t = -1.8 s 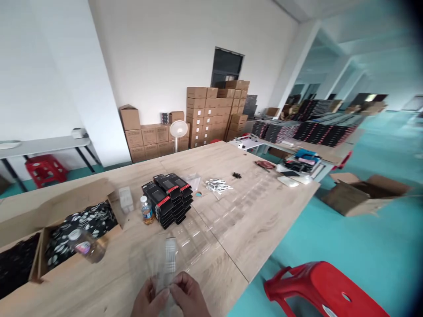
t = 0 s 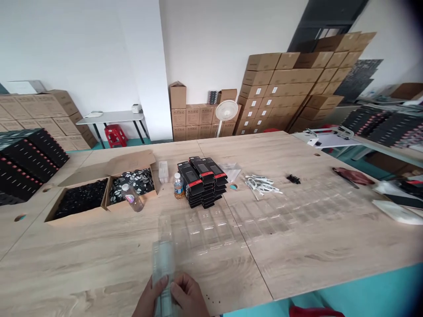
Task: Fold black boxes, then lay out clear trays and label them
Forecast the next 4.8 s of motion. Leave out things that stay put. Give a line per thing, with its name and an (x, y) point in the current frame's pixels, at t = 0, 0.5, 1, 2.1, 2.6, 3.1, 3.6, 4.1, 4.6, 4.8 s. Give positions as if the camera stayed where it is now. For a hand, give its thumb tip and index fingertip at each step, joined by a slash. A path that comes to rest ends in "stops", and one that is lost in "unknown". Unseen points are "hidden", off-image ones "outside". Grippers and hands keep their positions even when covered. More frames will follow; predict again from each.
stack of clear plastic trays: (164, 277) (130, 280) (141, 267) (138, 286) (132, 291) (138, 291) (129, 274) (92, 294) (118, 281) (148, 257)
second stack of clear plastic trays: hidden hidden (131, 257) (109, 270) stops
left hand: (167, 274)/(170, 279) (131, 276)/(141, 278) (126, 268)/(119, 249) (148, 268)/(147, 256) (139, 271)/(140, 269) (145, 266)/(144, 259) (138, 252)/(139, 250) (97, 263)/(108, 259) (119, 299)/(144, 277) (127, 269)/(129, 238)
right hand: (173, 282)/(179, 292) (132, 284)/(131, 285) (149, 260)/(152, 261) (138, 282)/(148, 290) unknown

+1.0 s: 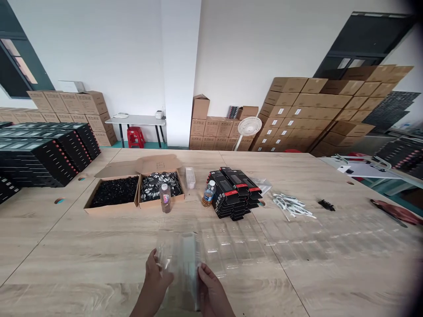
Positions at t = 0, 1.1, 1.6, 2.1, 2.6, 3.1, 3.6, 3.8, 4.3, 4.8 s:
stack of clear plastic trays: (190, 271) (190, 291) (177, 295) (186, 296) (175, 276) (142, 290) (171, 281) (193, 263) (204, 290) (203, 291)
second stack of clear plastic trays: (165, 260) (140, 269) stops
left hand: (171, 270)/(157, 249) (199, 274)/(192, 262) (184, 275)/(180, 274) (194, 271)/(187, 264) (182, 255)/(181, 254) (146, 259)/(152, 257) (175, 300)/(201, 282) (178, 271)/(178, 240) (215, 294)/(196, 259) (210, 281)/(206, 280)
right hand: (199, 266)/(199, 267) (192, 286)/(199, 297) unknown

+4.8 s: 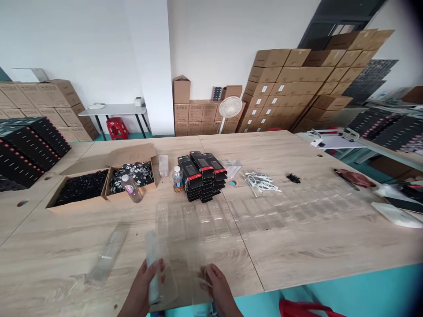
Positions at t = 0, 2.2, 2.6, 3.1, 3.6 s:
stack of clear plastic trays: (153, 268) hidden (208, 275) (246, 291) (236, 281)
right hand: (204, 261)/(204, 272) (215, 259)/(214, 261) (245, 259)/(246, 271) (246, 267)/(244, 277) (277, 266)/(273, 277)

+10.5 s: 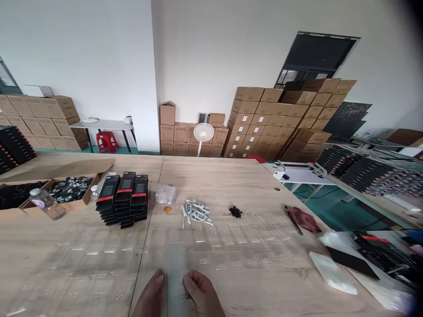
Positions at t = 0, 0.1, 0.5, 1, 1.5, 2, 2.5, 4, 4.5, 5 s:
second stack of clear plastic trays: (176, 282) (183, 289) (215, 303) (178, 306) (186, 297) (193, 288) (213, 293) (252, 307) (250, 300) (275, 304)
left hand: (163, 269)/(170, 263) (172, 262)/(173, 250) (227, 284)/(205, 254) (180, 280)/(172, 266) (192, 270)/(176, 249) (200, 266)/(191, 255) (221, 277)/(213, 273) unknown
right hand: (184, 276)/(187, 290) (191, 288)/(196, 300) (226, 311)/outside (235, 306)/outside (200, 295)/(196, 291) (256, 284)/(253, 297) (227, 287)/(220, 287) (259, 303)/(251, 305) (299, 295)/(299, 308) (280, 297)/(277, 308)

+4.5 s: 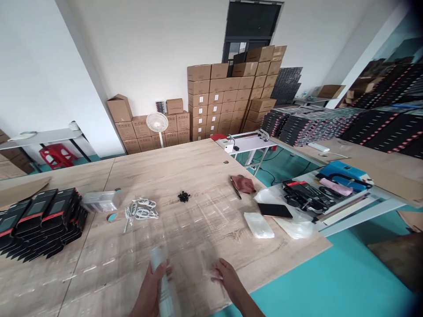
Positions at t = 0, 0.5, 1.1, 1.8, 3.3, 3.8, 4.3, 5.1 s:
second stack of clear plastic trays: (162, 282) (173, 280) (179, 264) (210, 248) hidden hidden (220, 223) (221, 244)
white flat packet: (258, 225) (258, 225) (258, 225) (258, 225) (249, 177) (237, 169) stops
left hand: (163, 259)/(164, 260) (177, 263)/(176, 261) (184, 249)/(181, 247) (212, 233)/(209, 232) unknown
right hand: (214, 256)/(215, 267) (175, 273)/(177, 282) (229, 252)/(232, 258) (251, 234)/(252, 244) (253, 175)/(252, 177) (240, 165)/(241, 166) (225, 230)/(228, 234) (253, 243)/(253, 245)

